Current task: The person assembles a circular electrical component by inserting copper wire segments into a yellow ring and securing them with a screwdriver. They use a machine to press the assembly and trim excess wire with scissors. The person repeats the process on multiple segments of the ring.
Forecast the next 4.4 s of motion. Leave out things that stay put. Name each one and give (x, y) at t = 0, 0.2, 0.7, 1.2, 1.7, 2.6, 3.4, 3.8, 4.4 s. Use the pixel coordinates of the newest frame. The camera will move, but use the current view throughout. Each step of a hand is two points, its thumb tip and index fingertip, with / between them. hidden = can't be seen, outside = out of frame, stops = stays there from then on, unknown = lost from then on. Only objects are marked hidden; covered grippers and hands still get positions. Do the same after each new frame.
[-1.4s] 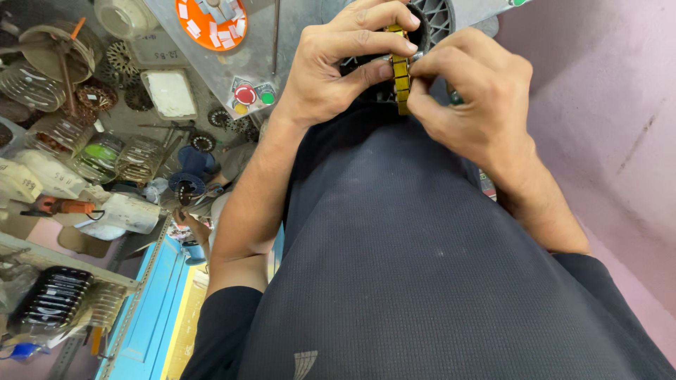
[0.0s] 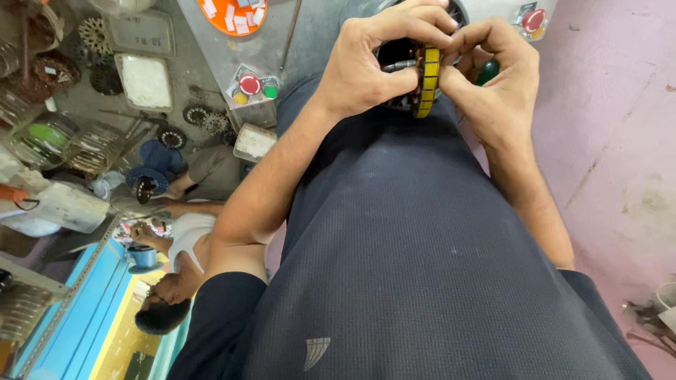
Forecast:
yellow stator ring with copper coils and shaft: (427, 80) (427, 77) (434, 66) (446, 62) (445, 72) (443, 79) (431, 53) stops
green-handled screwdriver: (487, 73) (520, 64) (546, 90) (470, 137) (504, 121) (488, 98) hidden hidden (471, 127)
left hand: (411, 72)/(438, 48) (405, 63)/(440, 33) (426, 106)/(470, 17) (424, 78)/(458, 37) (423, 87)/(450, 51) (428, 70)/(454, 47) (228, 29)/(217, 21) (232, 14)/(216, 11) (392, 93)/(396, 76)
right hand: (445, 70)/(456, 57) (508, 56)/(549, 15) (493, 83)/(610, 83) (450, 122)/(483, 157) (474, 91)/(530, 131) (465, 81)/(516, 101) (480, 241)/(464, 228) (407, 287)/(401, 272) (420, 114)/(447, 89)

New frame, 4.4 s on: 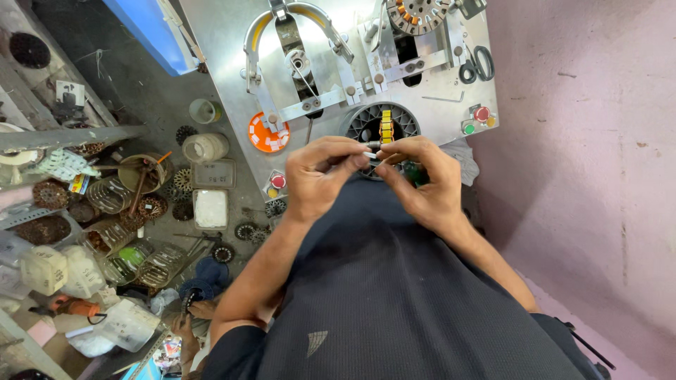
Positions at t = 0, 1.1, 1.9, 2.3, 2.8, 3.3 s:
yellow stator ring with copper coils and shaft: (387, 129) (400, 140) (401, 145) (400, 147) (400, 150) (400, 153)
green-handled screwdriver: (414, 172) (445, 163) (431, 173) (433, 165) (435, 155) (437, 142)
small white insulation piece: (371, 155) (416, 150) (410, 149) (406, 151) (407, 148) hidden
left hand: (360, 160)/(360, 149) (384, 147)/(390, 125) (400, 154)/(407, 134) (396, 150)/(405, 137) (394, 152)/(405, 136) (394, 158)/(404, 134)
right hand: (380, 170)/(388, 150) (421, 150)/(425, 149) (412, 154)/(418, 150) (413, 156)/(414, 154) (416, 155)/(416, 149) (411, 156)/(419, 150)

